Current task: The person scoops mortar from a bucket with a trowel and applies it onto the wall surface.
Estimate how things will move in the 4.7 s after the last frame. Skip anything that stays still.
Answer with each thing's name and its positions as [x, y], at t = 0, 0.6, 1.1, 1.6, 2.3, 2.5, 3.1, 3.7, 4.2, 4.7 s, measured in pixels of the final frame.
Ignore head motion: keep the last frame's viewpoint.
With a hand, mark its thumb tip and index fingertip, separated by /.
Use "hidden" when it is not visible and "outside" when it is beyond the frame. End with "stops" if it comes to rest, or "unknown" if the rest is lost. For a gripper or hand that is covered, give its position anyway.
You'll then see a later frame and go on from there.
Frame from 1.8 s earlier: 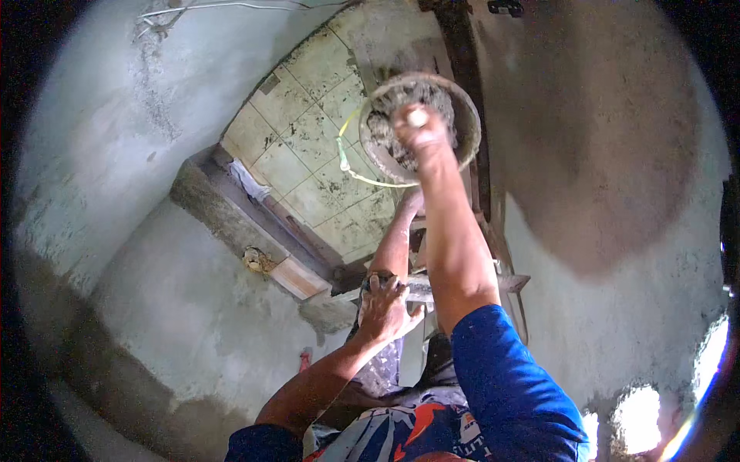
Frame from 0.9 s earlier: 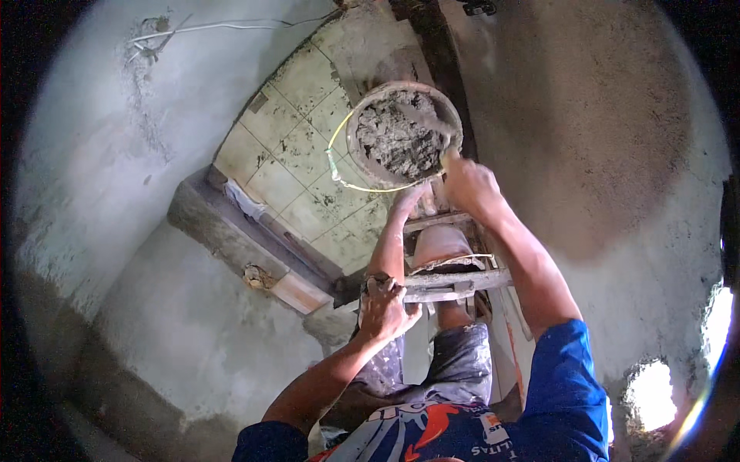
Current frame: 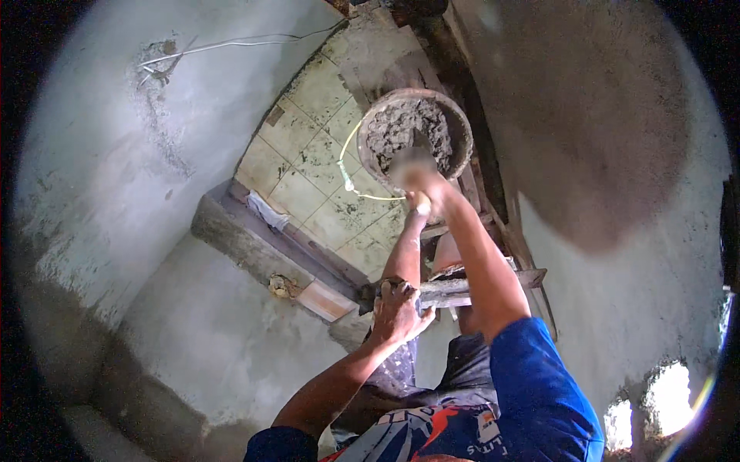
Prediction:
pointed steel trowel with wooden handle: [421, 156] [431, 153] [425, 162] [429, 163] [454, 180] [417, 168] [436, 169] [443, 114] [445, 153] [428, 162]
right hand: [411, 174]/[408, 180] [411, 198]/[416, 189] [413, 203]/[412, 199] [408, 198]/[411, 190] [443, 219]/[442, 214] [392, 183]/[393, 183] [446, 208]/[443, 205] [459, 152]/[463, 146] [465, 182]/[470, 168] [448, 190]/[451, 183]

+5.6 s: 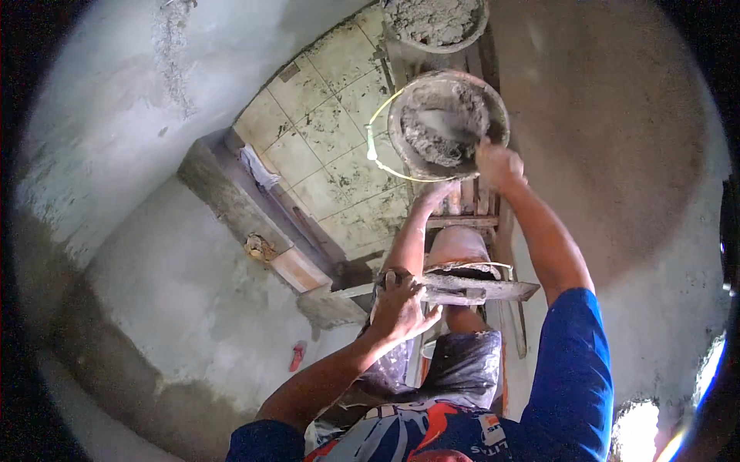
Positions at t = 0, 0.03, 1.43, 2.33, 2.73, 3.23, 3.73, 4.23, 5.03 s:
pointed steel trowel with wooden handle: [458, 128] [456, 126] [462, 215] hidden [564, 431] [503, 381] [505, 352] [570, 333] outside
mortar bucket with yellow handle: [447, 125] [447, 125] [447, 125] [447, 125] [447, 125] [447, 125] [451, 125] [493, 277] outside
left hand: [436, 306]/[419, 288] [434, 307]/[417, 289] [426, 301]/[414, 288] [358, 298]/[353, 288] [417, 310]/[411, 293] [389, 180]/[372, 174] [415, 148]/[415, 155] [508, 296]/[494, 293] outside
right hand: [481, 159]/[483, 150] [480, 155]/[481, 146] [478, 246]/[479, 242] unknown

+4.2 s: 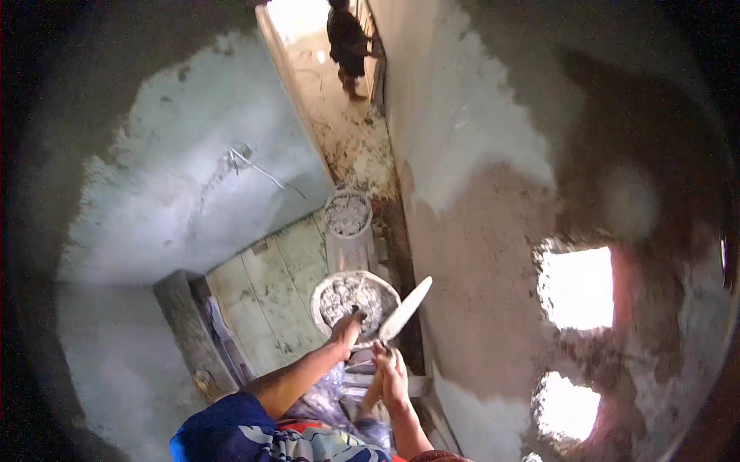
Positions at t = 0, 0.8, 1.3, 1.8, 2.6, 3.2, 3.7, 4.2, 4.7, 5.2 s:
pointed steel trowel with wooden handle: [397, 321] outside outside outside [432, 430] [408, 453] [489, 459] [457, 430] [406, 442] [415, 447]
mortar bucket with yellow handle: [355, 307] outside [428, 440] outside outside outside [374, 461] outside outside outside
left hand: [363, 313]/[362, 323] outside [374, 452]/[378, 448] outside outside/[348, 460] outside/[351, 449] [339, 455]/[332, 445] [355, 458]/[345, 448] outside/[357, 458] [359, 461]/[351, 452]
right hand: [380, 361]/[378, 350] outside outside outside [451, 437]/[455, 432] outside outside [489, 445]/[494, 440] [413, 457]/[417, 453] [429, 461]/[439, 458]

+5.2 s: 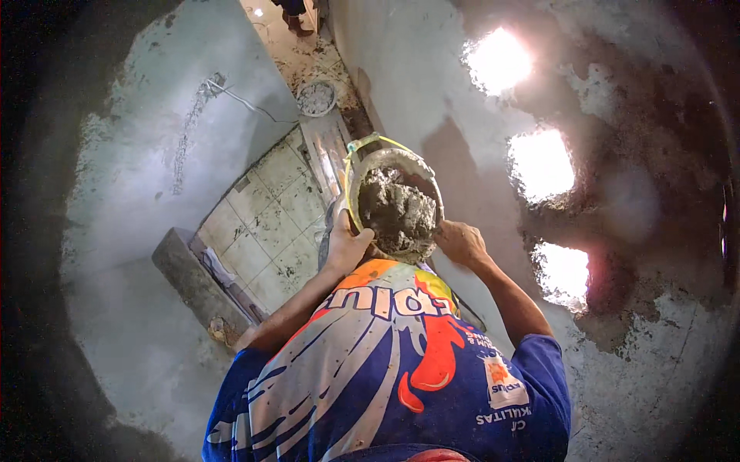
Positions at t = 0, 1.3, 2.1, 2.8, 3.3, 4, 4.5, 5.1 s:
pointed steel trowel with wooden handle: [419, 222] [449, 190] [422, 205] [412, 222] [427, 142] [427, 192] [411, 220] [567, 50]
mortar bucket with yellow handle: [395, 204] [394, 207] [404, 213] [400, 199] [378, 191] [395, 197] [403, 195] [385, 194]
left hand: [368, 230]/[359, 223] [369, 230]/[363, 215] [377, 235]/[368, 224] [372, 229]/[367, 211] [350, 224]/[341, 210] [370, 221]/[360, 206] [373, 228]/[364, 212] [365, 221]/[355, 212]
right hand: [437, 235]/[446, 234] [476, 210]/[477, 207] [453, 220]/[454, 216] [431, 238]/[440, 239] [475, 185]/[473, 187] [453, 210]/[456, 206] [424, 234]/[433, 232] [572, 74]/[568, 74]

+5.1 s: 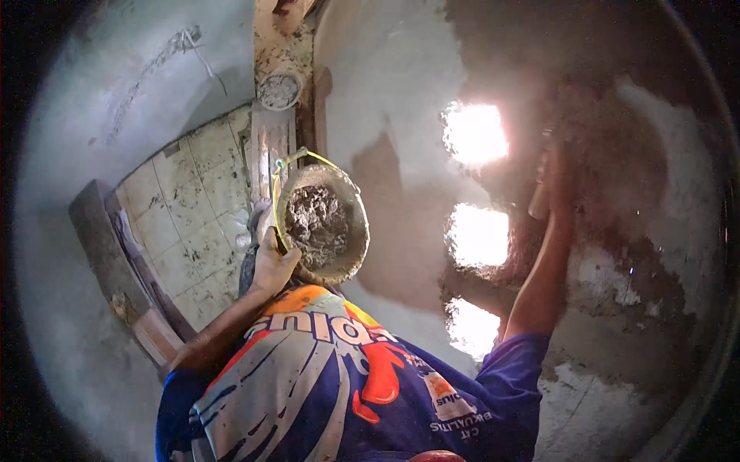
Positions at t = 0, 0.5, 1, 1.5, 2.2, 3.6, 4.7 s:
pointed steel trowel with wooden handle: [547, 139] [534, 194] [544, 207] [537, 189] [330, 247] [477, 188] [563, 200]
mortar bucket with yellow handle: [321, 224] [324, 225] [331, 222] [326, 223] [341, 234] [325, 225] [326, 230]
left hand: [295, 248]/[286, 234] [298, 251]/[288, 236] [293, 242]/[285, 227] [295, 236]/[288, 216] [302, 258]/[299, 236] [290, 244]/[285, 228] [291, 249]/[288, 229]
right hand: [542, 161]/[537, 158] [560, 197]/[554, 193] [513, 239]/[520, 231] [517, 211]/[512, 212] [339, 270]/[338, 266] [477, 212]/[481, 218] [532, 225]/[535, 219]

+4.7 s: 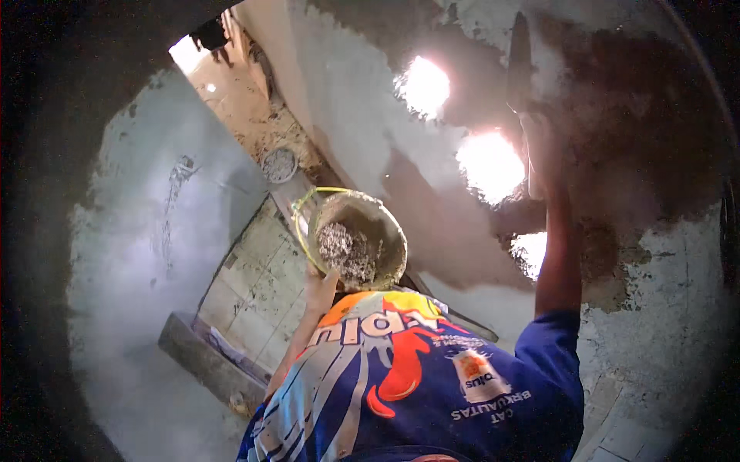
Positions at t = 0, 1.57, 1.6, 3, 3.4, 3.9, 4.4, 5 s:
pointed steel trowel with wooden handle: [519, 87] [386, 259] [383, 256] [399, 273] [394, 271] [379, 277] [364, 240] [474, 50]
mortar bucket with yellow handle: [357, 241] [363, 243] [359, 243] [379, 250] [371, 249] [359, 245] [342, 237] [334, 230]
left hand: [336, 270]/[328, 257] [343, 272]/[334, 260] [343, 272]/[334, 260] [356, 277]/[347, 262] [352, 277]/[342, 270] [341, 282]/[331, 268] [322, 272]/[315, 257] [312, 259]/[305, 256]
right hand: [511, 127]/[512, 121] [413, 272]/[414, 271] [413, 269]/[415, 267] [419, 283]/[420, 283] [409, 281]/[414, 280] [392, 280]/[398, 278] [395, 252]/[401, 249] [455, 79]/[460, 84]

